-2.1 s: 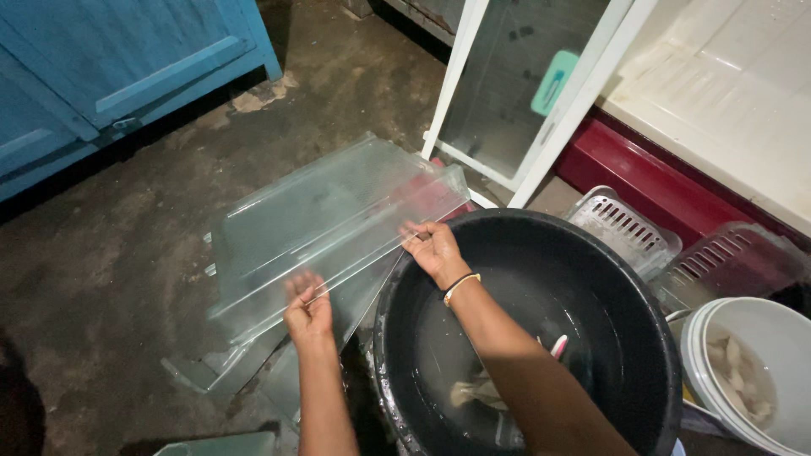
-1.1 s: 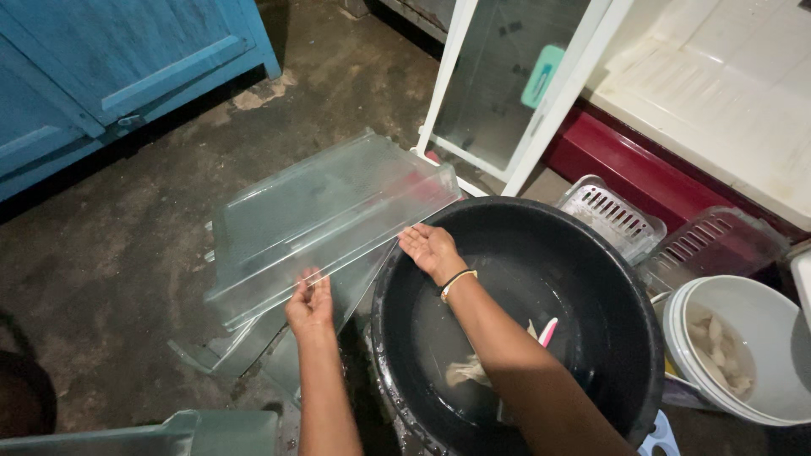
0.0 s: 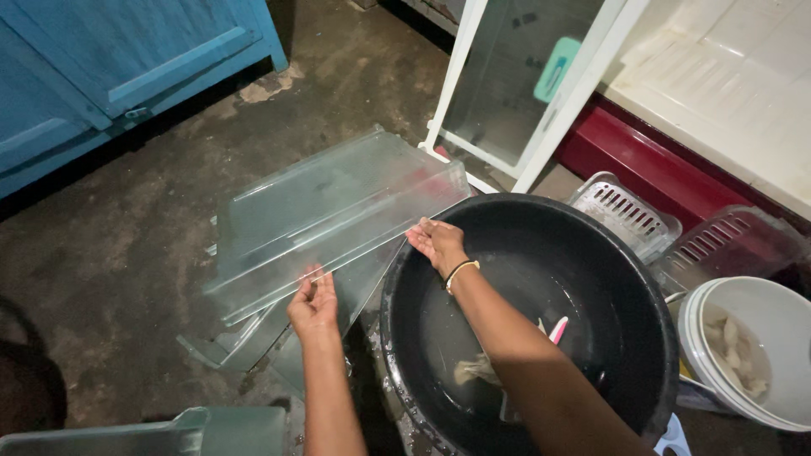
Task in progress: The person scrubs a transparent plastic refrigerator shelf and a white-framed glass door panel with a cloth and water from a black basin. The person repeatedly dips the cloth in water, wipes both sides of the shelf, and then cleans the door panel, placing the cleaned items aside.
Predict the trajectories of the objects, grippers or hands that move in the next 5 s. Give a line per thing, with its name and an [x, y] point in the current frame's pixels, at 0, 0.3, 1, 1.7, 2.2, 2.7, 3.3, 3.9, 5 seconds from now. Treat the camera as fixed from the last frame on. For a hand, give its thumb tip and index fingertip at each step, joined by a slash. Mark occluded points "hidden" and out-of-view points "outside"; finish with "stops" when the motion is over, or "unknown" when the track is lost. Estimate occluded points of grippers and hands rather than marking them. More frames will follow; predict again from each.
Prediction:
transparent plastic refrigerator shelf: [338, 241] [338, 239] [318, 248] stops
white-framed glass panel: [521, 70] [521, 70] [521, 70] [521, 70] [521, 70] [521, 70] [519, 73] [524, 65] [632, 51]
left hand: [307, 283]/[304, 272] [312, 282]/[310, 274] [304, 292]/[307, 285] [414, 358]/[399, 333] [436, 386]/[430, 364] [437, 372]/[430, 353] [441, 371]/[431, 358] [446, 360]/[447, 344] [429, 296]/[409, 280]
right hand: [423, 220]/[419, 225] [428, 230]/[425, 232] [490, 292]/[497, 296] [534, 322]/[534, 321] [586, 152]/[583, 157] [561, 115]/[588, 105] [550, 111]/[561, 94] [540, 94]/[543, 93] [713, 84]/[694, 82]

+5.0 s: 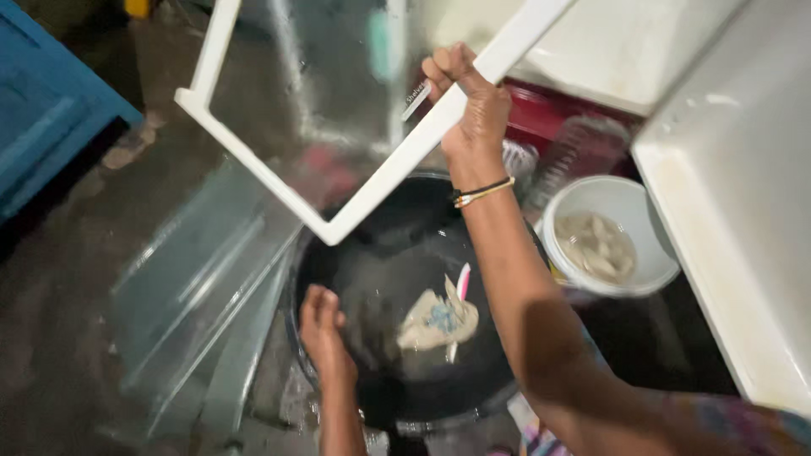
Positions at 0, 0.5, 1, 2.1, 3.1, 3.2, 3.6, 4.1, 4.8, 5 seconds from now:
white-framed glass panel: [367, 44] [380, 278] [368, 331] [234, 367] [336, 356] [332, 354] [334, 357] [327, 357] [327, 352] [318, 359]
beige cloth: [438, 319] [438, 319] [438, 319] [441, 331] [405, 303] [348, 336] [440, 290] [415, 284] [448, 300] [353, 337]
left hand: [331, 297]/[315, 288] [269, 385]/[269, 352] [276, 428]/[259, 390] outside/[138, 448] [221, 425]/[227, 394] [201, 424]/[222, 391] [213, 417]/[220, 377] [216, 411]/[213, 370] [187, 413]/[208, 366] [172, 421]/[198, 370]
right hand: [459, 49]/[455, 49] [478, 272]/[480, 268] [445, 328]/[451, 314] [429, 398]/[418, 363] [400, 326]/[398, 308] [348, 364]/[344, 343] [415, 300]/[419, 291] [396, 294]/[389, 286] [429, 306]/[429, 297] [355, 370]/[348, 348]

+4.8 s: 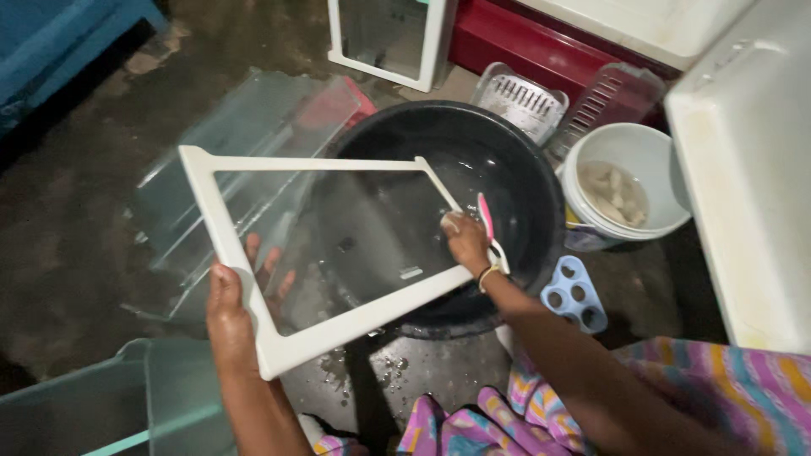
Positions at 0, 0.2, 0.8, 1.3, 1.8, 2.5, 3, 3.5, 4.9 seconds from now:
white-framed glass panel: [340, 237] [332, 242] [333, 241] [335, 243] [329, 236] [321, 235] [335, 233] [330, 221] [331, 244]
beige cloth: [452, 223] [362, 246] [381, 247] [404, 229] [431, 219] [411, 221] [232, 167] [261, 136] [394, 250]
left hand: [215, 266]/[230, 239] [203, 269]/[222, 238] [206, 268]/[201, 237] [208, 266]/[207, 235] [202, 259]/[203, 227] [194, 246]/[206, 222] [170, 226]/[234, 200] [236, 218]/[222, 192] [226, 247]/[210, 212]
right hand: [435, 221]/[435, 213] [363, 266]/[357, 246] [383, 263]/[372, 247] [391, 236]/[384, 227] [416, 220]/[411, 207] [397, 227]/[392, 211] [225, 194]/[212, 165] [270, 160]/[258, 139] [381, 269]/[375, 250]

